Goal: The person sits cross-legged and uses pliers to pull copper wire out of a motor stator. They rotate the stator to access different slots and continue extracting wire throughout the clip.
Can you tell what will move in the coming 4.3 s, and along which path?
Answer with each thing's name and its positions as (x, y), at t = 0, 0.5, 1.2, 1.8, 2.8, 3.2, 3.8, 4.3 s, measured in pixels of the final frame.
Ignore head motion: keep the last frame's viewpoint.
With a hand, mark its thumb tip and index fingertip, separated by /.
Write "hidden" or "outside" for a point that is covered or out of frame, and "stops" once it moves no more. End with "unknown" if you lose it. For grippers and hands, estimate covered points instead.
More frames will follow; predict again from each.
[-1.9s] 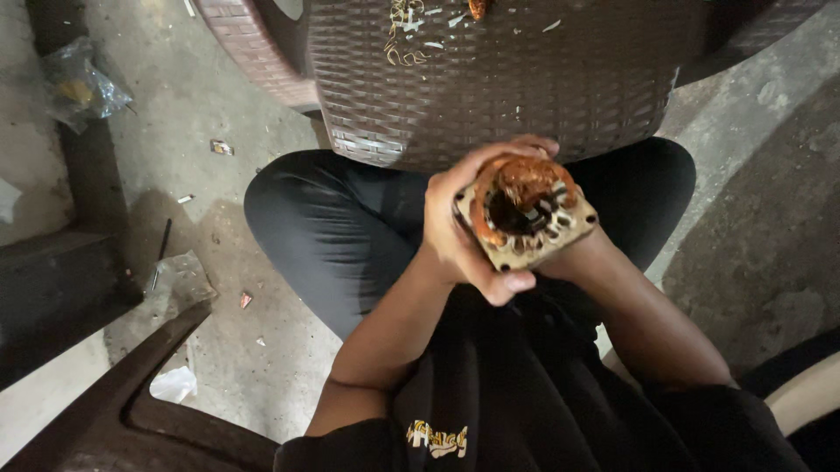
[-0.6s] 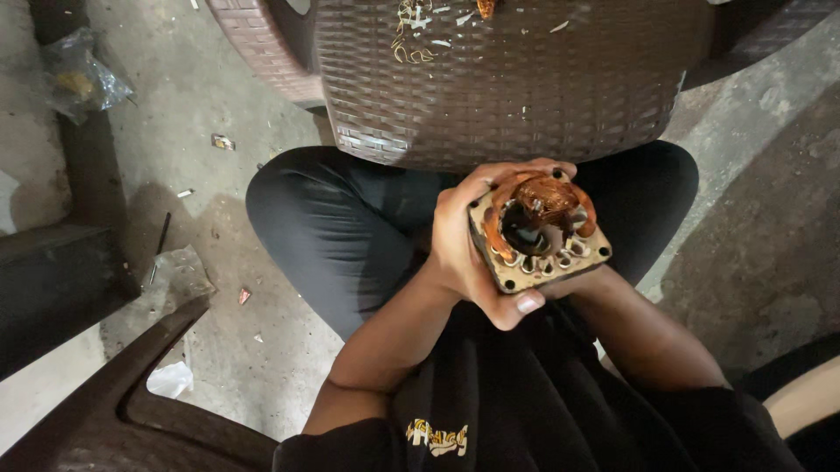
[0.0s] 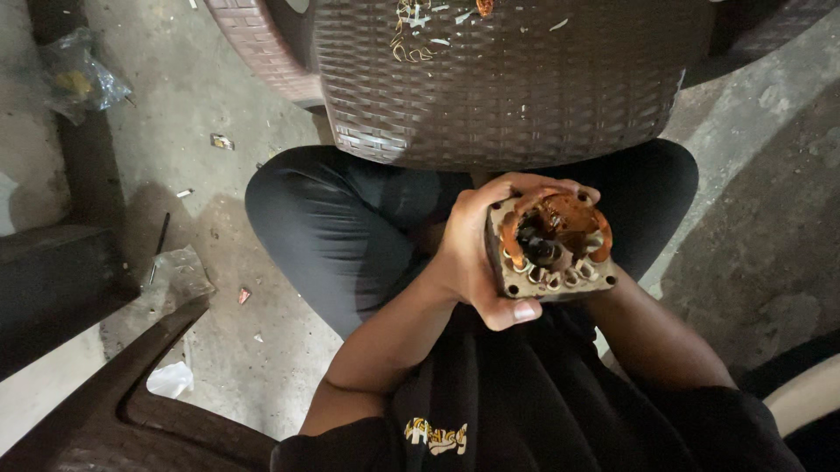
square motor stator with copper windings: (551, 245) (557, 245) (545, 236) (531, 216) (523, 201) (508, 193) (522, 204) (526, 234)
left hand: (532, 306)/(521, 175) (536, 308)/(533, 182) (557, 319)/(531, 175) (569, 299)/(486, 161) (582, 256)/(490, 154) (582, 254)/(472, 152) (583, 260)/(487, 155) (564, 294)/(510, 166)
right hand: (504, 234)/(510, 186) (510, 233)/(519, 181) (537, 282)/(507, 245) (504, 248)/(519, 184) (519, 206)/(530, 162) (535, 195)/(558, 155) (521, 202)/(528, 168) (491, 253)/(491, 206)

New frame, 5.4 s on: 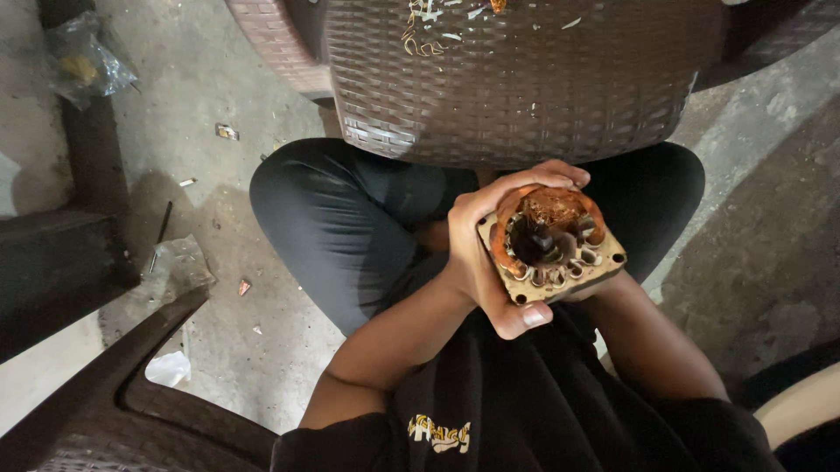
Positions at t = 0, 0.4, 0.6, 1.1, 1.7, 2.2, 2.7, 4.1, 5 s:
square motor stator with copper windings: (550, 245) (523, 238) (522, 257) (540, 239) (534, 203) (530, 192) (538, 208) (546, 238) (529, 195)
left hand: (540, 312)/(564, 183) (481, 297)/(544, 182) (495, 325)/(534, 191) (560, 320)/(536, 171) (597, 276)/(493, 148) (601, 259)/(489, 149) (587, 275)/(512, 145) (527, 306)/(557, 170) (463, 199)/(539, 154)
right hand: (521, 258)/(522, 199) (536, 259)/(516, 207) (539, 221)/(519, 212) (517, 267)/(506, 211) (496, 223)/(514, 172) (501, 200)/(525, 151) (515, 201)/(521, 168) (538, 196)/(529, 175) (516, 211)/(527, 178)

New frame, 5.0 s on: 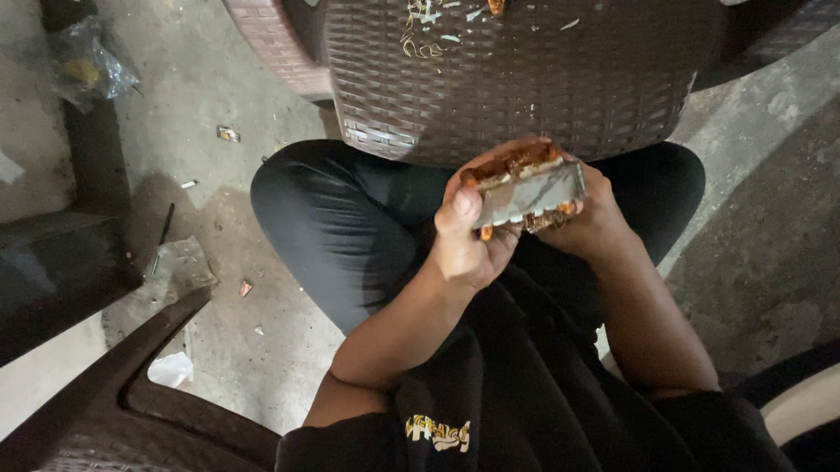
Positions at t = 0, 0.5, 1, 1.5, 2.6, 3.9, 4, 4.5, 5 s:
square motor stator with copper windings: (525, 190) (513, 153) (478, 135) (505, 149) (493, 145) (495, 177) (497, 177) (505, 183) (518, 189)
needle-nose pliers: hidden (533, 206) (524, 217) (547, 224) (577, 196) (511, 243) (511, 241) (513, 241) (527, 236)
left hand: (459, 194)/(536, 151) (459, 168)/(511, 121) (407, 127)/(487, 102) (456, 163)/(500, 111) (450, 182)/(480, 107) (428, 202)/(509, 128) (430, 204)/(509, 127) (447, 214)/(516, 126) (456, 216)/(523, 138)
right hand: (515, 209)/(525, 176) (520, 223)/(525, 185) (528, 253)/(514, 203) (548, 248)/(556, 187) (588, 191)/(601, 160) (504, 281)/(482, 262) (504, 279)/(482, 259) (508, 281)/(492, 280) (493, 256)/(495, 227)

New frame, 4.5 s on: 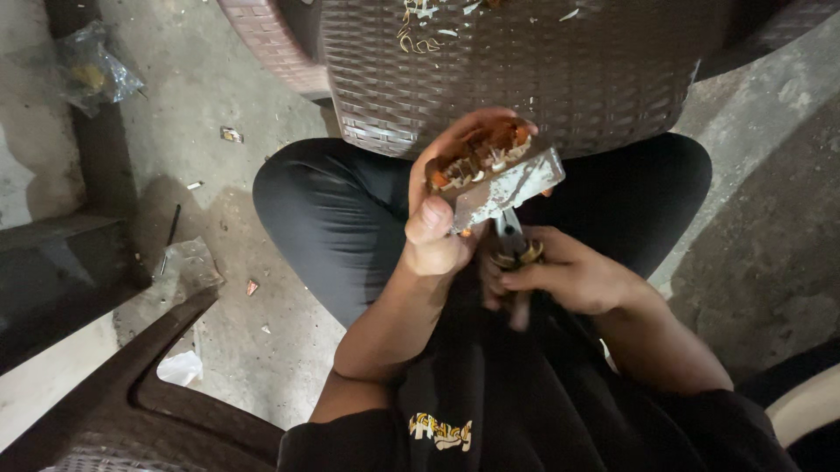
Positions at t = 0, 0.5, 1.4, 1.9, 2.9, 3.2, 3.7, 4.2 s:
square motor stator with copper windings: (496, 177) (509, 184) (516, 178) (499, 204) (556, 242) (557, 235) (548, 202) (547, 198)
needle-nose pliers: (509, 236) (524, 231) (526, 232) (553, 249) (606, 282) (619, 267) (614, 228) (606, 200)
left hand: (436, 210)/(508, 120) (445, 212)/(516, 132) (489, 221)/(528, 133) (518, 286)/(500, 147) (560, 294)/(583, 211) (559, 286)/(588, 201) (558, 253)/(586, 163) (569, 255)/(572, 134)
right hand: (504, 277)/(489, 276) (490, 252)/(491, 223) (497, 263)/(502, 236) (495, 262)/(480, 226) (629, 324)/(614, 304) (619, 304)/(618, 300) (612, 281)/(608, 273) (610, 252)/(637, 224)

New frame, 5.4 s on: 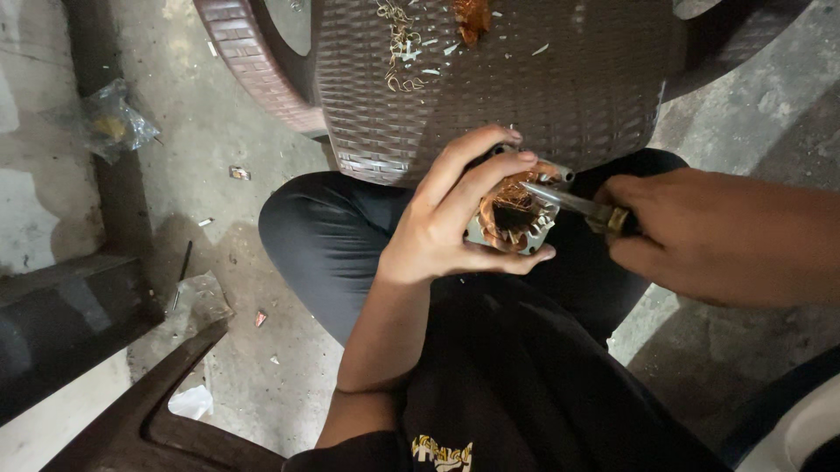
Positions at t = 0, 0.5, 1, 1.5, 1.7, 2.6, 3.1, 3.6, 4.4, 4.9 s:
square motor stator with copper windings: (517, 205) (524, 207) (518, 214) (521, 220) (520, 221) (495, 197) (510, 207) (499, 200) (524, 202) (519, 200)
needle-nose pliers: (585, 207) (600, 215) (586, 202) (594, 201) (592, 202) (635, 194) hidden hidden (517, 209) (513, 205)
left hand: (549, 252)/(527, 160) (544, 247)/(544, 173) (542, 261)/(535, 167) (542, 269)/(535, 169) (544, 271)/(534, 168) (530, 251)/(495, 145) (547, 271)/(505, 146) (529, 269)/(499, 141) (566, 257)/(519, 146) (564, 251)/(513, 147)
right hand: (613, 261)/(634, 252) (636, 255)/(655, 262) (619, 256)/(637, 225) (613, 237)/(653, 203) (614, 229)/(661, 200) (667, 238)/(652, 199) (523, 247)/(512, 213) (493, 214)/(493, 176) (497, 236)/(502, 195) (500, 237)/(500, 194)

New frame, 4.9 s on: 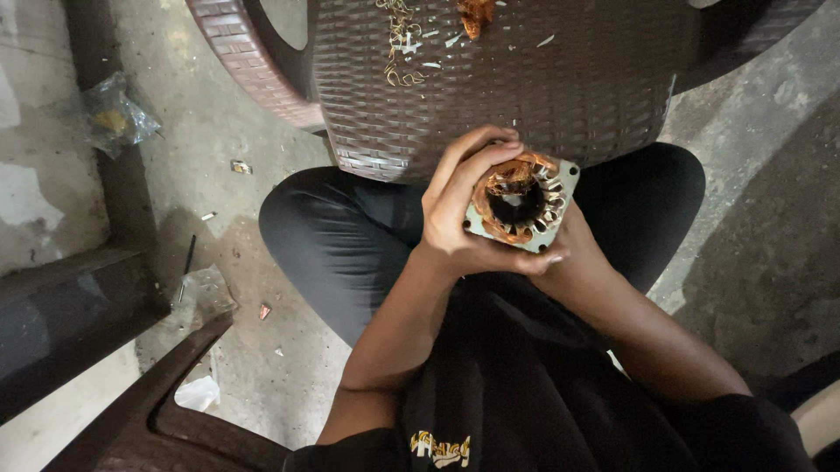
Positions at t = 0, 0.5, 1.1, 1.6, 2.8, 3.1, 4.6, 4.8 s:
square motor stator with copper windings: (520, 198) (525, 191) (525, 184) (522, 210) (515, 187) (509, 187) (497, 243) (497, 246)
needle-nose pliers: (513, 201) (519, 192) (520, 183) (521, 200) (524, 185) (519, 183) (516, 236) (515, 236)
left hand: (565, 250)/(514, 144) (561, 246)/(504, 143) (566, 237)/(504, 129) (553, 260)/(514, 149) (521, 248)/(491, 140) (542, 254)/(461, 118) (517, 294)/(477, 184) (516, 298)/(475, 186)
right hand: (501, 234)/(501, 190) (500, 227)/(509, 185) (501, 227)/(508, 178) (494, 220)/(505, 176) (492, 220)/(512, 164) (496, 223)/(501, 177) (470, 255)/(476, 209) (471, 260)/(475, 212)

